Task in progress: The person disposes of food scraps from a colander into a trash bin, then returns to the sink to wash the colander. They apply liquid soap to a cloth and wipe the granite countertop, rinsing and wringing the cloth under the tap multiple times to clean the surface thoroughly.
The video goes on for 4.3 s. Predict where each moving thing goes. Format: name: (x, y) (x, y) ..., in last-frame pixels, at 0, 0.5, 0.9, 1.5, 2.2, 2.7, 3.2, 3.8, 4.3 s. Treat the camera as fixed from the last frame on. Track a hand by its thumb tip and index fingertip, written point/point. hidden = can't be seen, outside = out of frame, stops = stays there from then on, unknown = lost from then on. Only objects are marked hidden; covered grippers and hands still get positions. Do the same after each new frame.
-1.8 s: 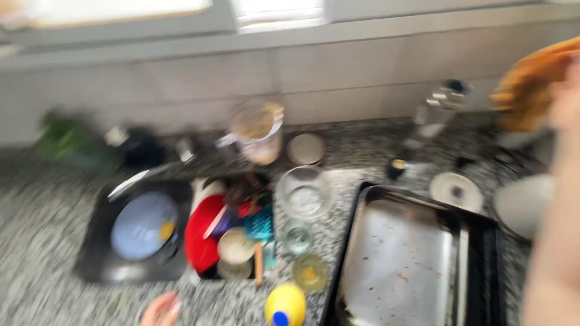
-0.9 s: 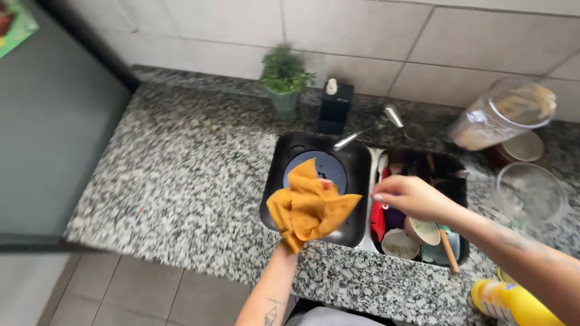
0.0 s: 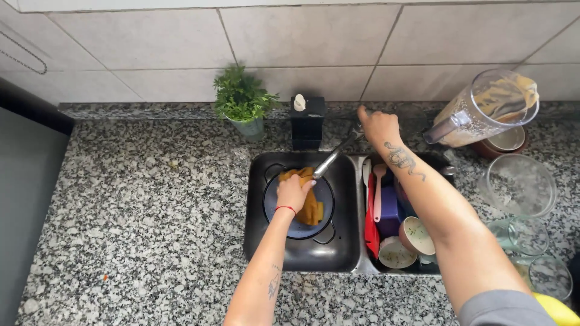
orange cloth: (306, 195) (306, 194) (304, 191) (314, 199) (312, 193) (324, 200) (338, 208) (326, 213) (217, 254)
left hand: (313, 183)/(301, 183) (304, 172)/(303, 169) (287, 175)/(282, 177) (305, 175)/(308, 176) (299, 179)/(313, 187) (327, 199)/(314, 190) (341, 189)/(336, 200) (338, 218)/(314, 214) (195, 250)/(182, 236)
right hand: (370, 125)/(361, 109) (308, 200)/(312, 180) (315, 176)/(313, 172) (309, 177)/(306, 185) (321, 168)/(312, 174) (342, 172)/(333, 178) (343, 188)/(339, 199) (348, 236)/(366, 214) (238, 253)/(238, 240)

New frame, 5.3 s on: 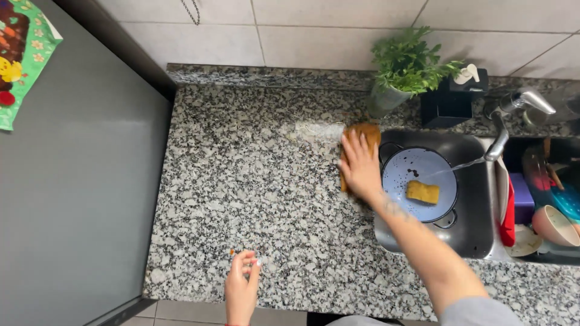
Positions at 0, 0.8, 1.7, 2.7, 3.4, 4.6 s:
orange cloth: (362, 147) (298, 151) (314, 143) (314, 163) (309, 145) (355, 136)
left hand: (257, 265)/(253, 256) (231, 274)/(228, 266) (264, 208)/(262, 201) (215, 214)/(216, 207) (215, 212)/(218, 205) outside
right hand: (335, 162)/(339, 139) (286, 154)/(278, 139) (310, 152)/(294, 136) (310, 173)/(294, 149) (304, 162)/(291, 140) (337, 140)/(339, 123)

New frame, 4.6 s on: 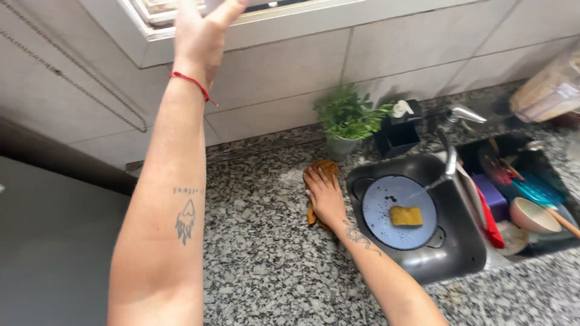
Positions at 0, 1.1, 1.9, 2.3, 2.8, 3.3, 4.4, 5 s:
orange cloth: (322, 181) (220, 241) (279, 221) (278, 219) (284, 222) (291, 212) (298, 191) (183, 189)
right hand: (307, 190)/(304, 173) (215, 259)/(204, 238) (283, 234)/(258, 218) (282, 231)/(257, 217) (288, 233)/(259, 217) (290, 221)/(269, 204) (282, 187)/(287, 174) (177, 200)/(165, 186)

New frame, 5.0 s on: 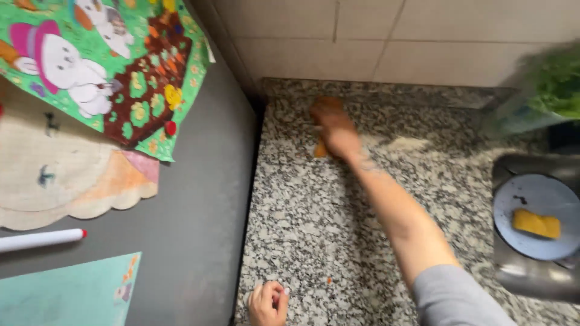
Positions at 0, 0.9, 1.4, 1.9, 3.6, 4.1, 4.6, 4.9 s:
orange cloth: (326, 120) (432, 184) (354, 215) (504, 279) (261, 203) (332, 112) (353, 191) (346, 270)
right hand: (317, 129)/(310, 111) (414, 191)/(411, 173) (347, 232)/(344, 217) (479, 273)/(486, 253) (249, 223)/(240, 218) (322, 125)/(318, 109) (339, 198)/(338, 183) (333, 289)/(326, 268)

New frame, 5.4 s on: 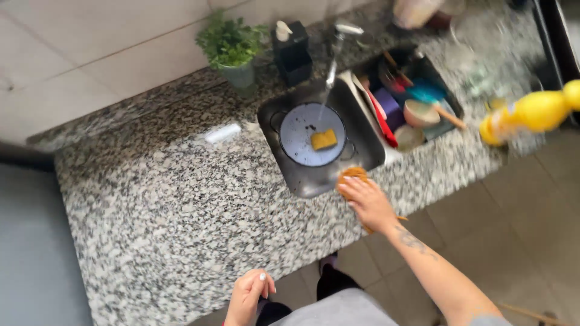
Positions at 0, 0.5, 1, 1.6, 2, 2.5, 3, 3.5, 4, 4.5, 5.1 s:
orange cloth: (355, 184) (312, 197) (235, 124) (319, 102) (335, 103) (332, 99) (329, 110) (321, 100) (324, 107) (330, 99) (328, 102)
left hand: (263, 273)/(263, 298) (275, 266)/(284, 287) (254, 269)/(272, 282) (312, 89)/(304, 100) (319, 83)/(321, 94) (315, 82)/(315, 81) (299, 100)/(304, 103) (303, 86)/(297, 94) (320, 101)/(321, 102) (324, 84)/(325, 92) (308, 80)/(313, 84)
right hand: (349, 201)/(339, 186) (320, 221)/(298, 214) (239, 134)/(221, 128) (314, 84)/(316, 93) (336, 77)/(333, 83) (337, 81)/(335, 84) (333, 85)/(332, 89) (319, 73)/(311, 88) (323, 79)/(320, 83) (327, 72)/(326, 78) (334, 99)/(331, 92)

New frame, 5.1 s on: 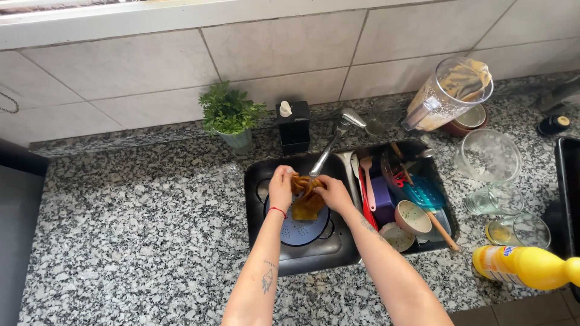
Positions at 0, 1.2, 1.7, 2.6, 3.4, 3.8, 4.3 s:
orange cloth: (305, 192) (313, 204) (317, 185) (312, 199) (333, 188) (305, 194) (296, 191)
left hand: (288, 169)/(293, 172) (315, 191)/(313, 187) (299, 190)/(297, 188) (308, 183)/(306, 184) (322, 207)/(314, 182) (303, 202)/(292, 184) (299, 179)/(293, 175)
right hand: (314, 190)/(313, 181) (320, 196)/(316, 176) (343, 164)/(336, 163) (316, 194)/(313, 177) (346, 160)/(340, 167) (323, 170)/(318, 181) (290, 180)/(293, 174)

